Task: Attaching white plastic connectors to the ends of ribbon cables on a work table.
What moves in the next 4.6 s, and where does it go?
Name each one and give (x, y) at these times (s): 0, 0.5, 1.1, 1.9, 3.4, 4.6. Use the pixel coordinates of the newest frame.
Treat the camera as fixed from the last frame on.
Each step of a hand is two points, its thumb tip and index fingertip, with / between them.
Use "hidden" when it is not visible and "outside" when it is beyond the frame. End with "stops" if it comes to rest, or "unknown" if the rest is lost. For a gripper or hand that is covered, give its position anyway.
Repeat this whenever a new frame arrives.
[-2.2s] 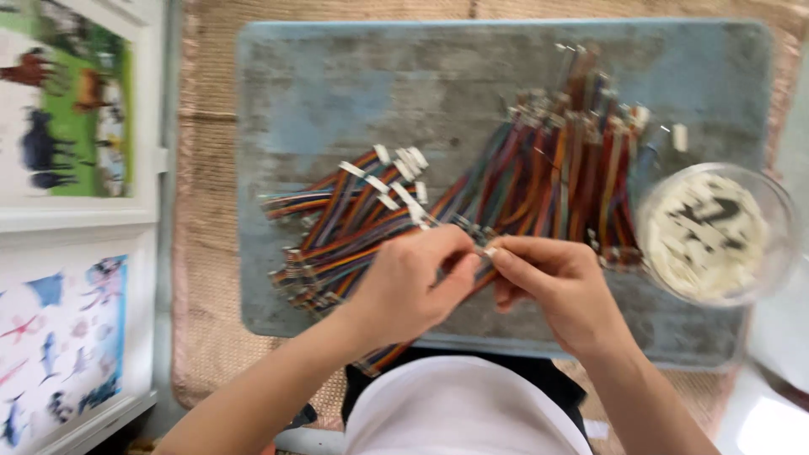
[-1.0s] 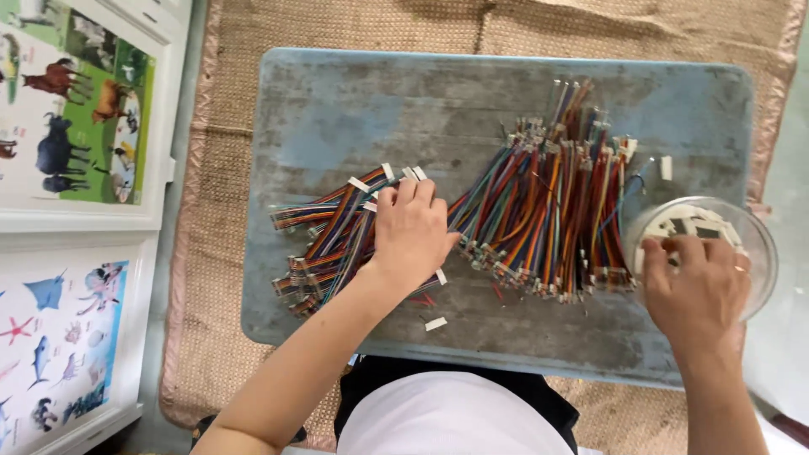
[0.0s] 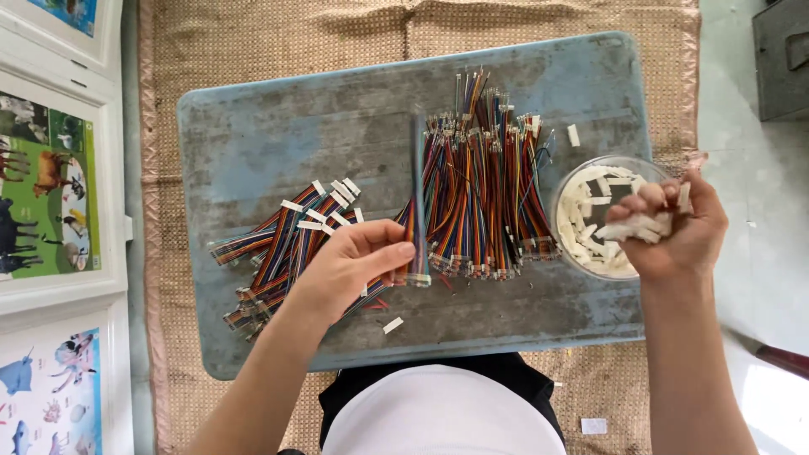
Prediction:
rainbow ribbon cable: (418, 202) (453, 215) (456, 200) (401, 248) (396, 304) (391, 300)
handful of white connectors: (642, 225) (612, 236) (499, 292) (476, 309) (480, 286) (475, 297)
left hand: (412, 251)/(416, 260) (455, 254)/(452, 278) (457, 243)/(458, 243) (381, 189)/(404, 180) (435, 266)/(445, 273) (428, 271)/(438, 273)
right hand: (688, 173)/(674, 199) (647, 162)/(627, 162) (466, 264)/(463, 278) (428, 321)/(435, 340) (455, 241)/(447, 254) (449, 247)/(449, 278)

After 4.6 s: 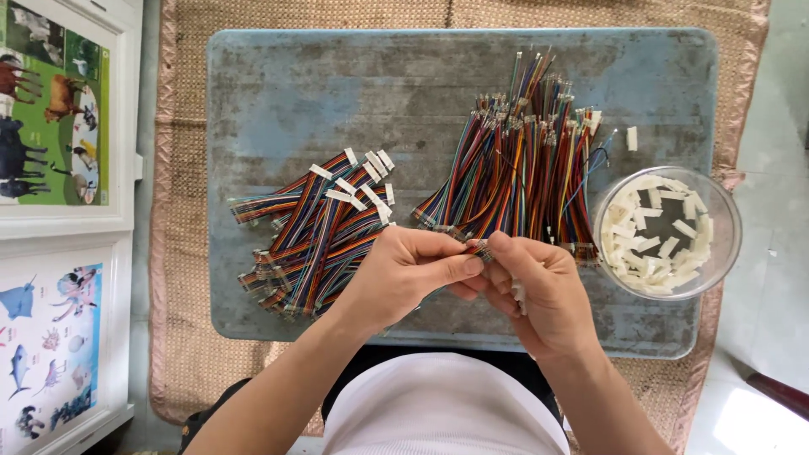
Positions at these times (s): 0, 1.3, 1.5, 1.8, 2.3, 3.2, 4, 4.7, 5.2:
rainbow ribbon cable: (430, 286) (431, 285) (432, 285) (427, 288) (406, 304) (390, 301) stops
handful of white connectors: (518, 296) (510, 297) (512, 295) (506, 298) (505, 288) (523, 315) (530, 316) (515, 281) (513, 286)
left hand: (480, 263)/(490, 267) (470, 263)/(479, 266) (473, 266)/(481, 269) (468, 264)/(479, 267) (460, 287)/(471, 288) (445, 294)/(447, 301) (454, 302)/(453, 307) (452, 296)/(451, 302) (456, 294)/(458, 305)
right hand: (498, 238)/(492, 271) (493, 241)/(482, 262) (489, 238)/(480, 260) (490, 243)/(476, 257) (486, 264)/(470, 245) (477, 280)/(464, 272) (474, 292)/(461, 272) (476, 287)/(471, 270) (469, 291)/(469, 276)

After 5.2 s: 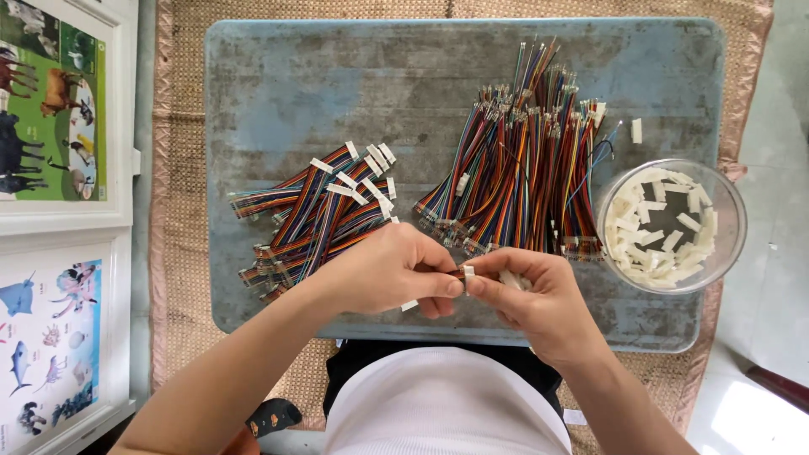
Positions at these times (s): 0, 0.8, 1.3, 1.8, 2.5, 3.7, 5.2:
rainbow ribbon cable: (392, 293) (398, 284) (397, 283) (398, 275) (347, 249) hidden (360, 254)
rainbow ribbon cable: hidden hidden hidden hidden hidden (423, 223) (428, 283)
white plastic connector: (469, 278) (475, 264) (471, 264) (473, 258) hidden hidden (417, 213)
left hand: (456, 289)/(458, 300) (456, 275)/(443, 293) (444, 265)/(439, 275) (374, 234)/(389, 244) (402, 208)/(394, 204) (404, 160)/(424, 153) (478, 256)/(482, 257)
right hand: (469, 286)/(469, 270) (476, 271)/(478, 258) (475, 269)/(473, 257) (477, 266)/(472, 252) (484, 244)/(465, 249) (453, 301)/(439, 302) (502, 234)/(479, 251)

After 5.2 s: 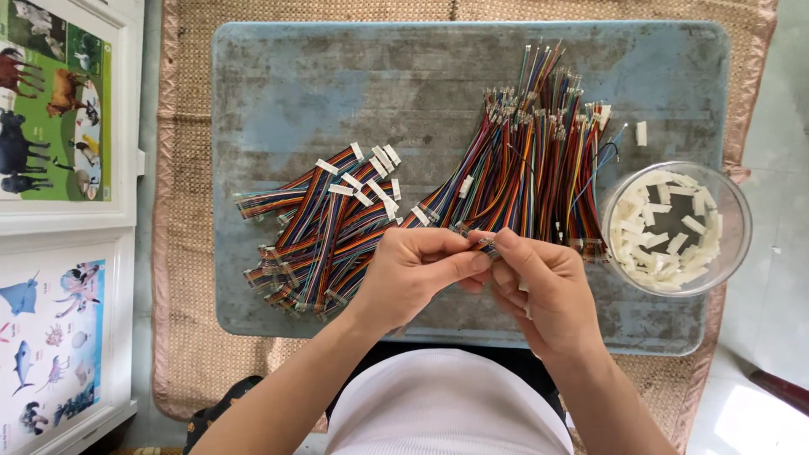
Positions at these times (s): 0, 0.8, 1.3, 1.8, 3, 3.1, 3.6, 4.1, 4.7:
rainbow ribbon cable: (432, 286) (417, 289) (418, 311) (397, 301) (402, 293) (401, 292) (408, 291) (401, 288) (401, 282)
handful of white connectors: (522, 291) (513, 278) (515, 302) hidden hidden hidden (533, 272) (526, 275) (525, 277)
white plastic connector: hidden hidden (478, 268) (489, 281) (490, 278) (489, 276) (488, 265) (482, 278) (479, 274)
left hand: (482, 259)/(487, 260) (465, 257)/(472, 255) (473, 300)/(482, 295) (464, 296)/(467, 301) (465, 288)/(469, 297) (467, 290)/(468, 296) (475, 280)/(474, 289) (462, 286)/(461, 296) (462, 282)/(460, 297)
right hand: (506, 237)/(483, 253) (514, 250)/(477, 214) (487, 271)/(473, 253) (496, 281)/(480, 267) (498, 285)/(486, 266) (497, 284)/(489, 266) (492, 269)/(489, 254) (486, 283)/(481, 269) (483, 280)/(478, 268)

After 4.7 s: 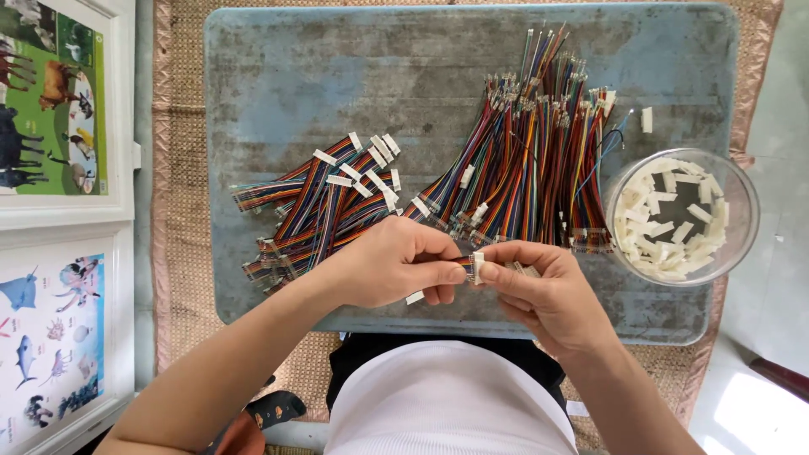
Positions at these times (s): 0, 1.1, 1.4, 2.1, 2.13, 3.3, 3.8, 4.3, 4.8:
rainbow ribbon cable: hidden hidden hidden hidden hidden (438, 177) (456, 174) (441, 189) (434, 219)
handful of white connectors: (525, 269) hidden hidden (506, 261) (506, 260) (509, 291) hidden hidden hidden
white plastic connector: (478, 267) (470, 252) (467, 249) (463, 251) (461, 251) hidden hidden hidden hidden
left hand: (460, 275)/(458, 290) (444, 259)/(434, 275) (452, 259)/(443, 278) (448, 255)/(441, 264) (446, 255)/(440, 263) (463, 222)/(500, 225) (487, 246)/(500, 235) (474, 210)/(484, 207) (419, 149)/(438, 147)
right hand: (482, 272)/(477, 261) (470, 256)/(471, 245) (471, 251)/(467, 242) (464, 252)/(460, 244) (463, 253)/(459, 244) (487, 268)/(475, 251) (479, 257)/(464, 249) (474, 267)/(468, 275) (461, 296)/(444, 307)

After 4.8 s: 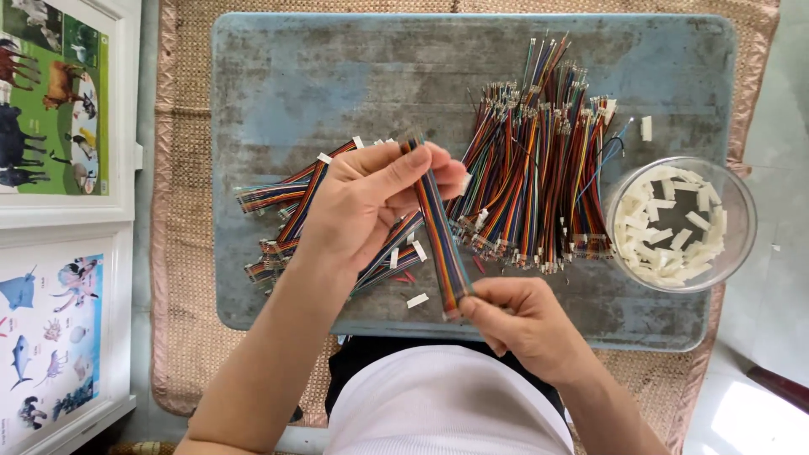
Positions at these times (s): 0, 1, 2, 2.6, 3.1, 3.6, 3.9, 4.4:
rainbow ribbon cable: (436, 227) (446, 259) (398, 271) (398, 289) (397, 291) (396, 283) (396, 280) (392, 286)
handful of white connectors: hidden hidden (509, 265) (507, 291) (530, 295) (521, 276) (516, 266) (513, 281)
white plastic connector: hidden hidden (497, 239) (462, 267) (477, 277) (477, 274) (477, 267) (467, 279)
left hand: (423, 159)/(441, 157) (476, 244)/(485, 250) (453, 252)/(465, 255) (458, 291)/(469, 289) (459, 294)/(456, 304) (457, 286)/(458, 295) (456, 279)/(458, 290) (442, 283)/(447, 298)
right hand: (462, 304)/(444, 314) (494, 213)/(464, 222) (505, 240)/(476, 219) (473, 275)/(459, 260) (485, 283)/(474, 268) (479, 280)/(468, 255) (480, 273)/(476, 254) (466, 283)/(465, 269)

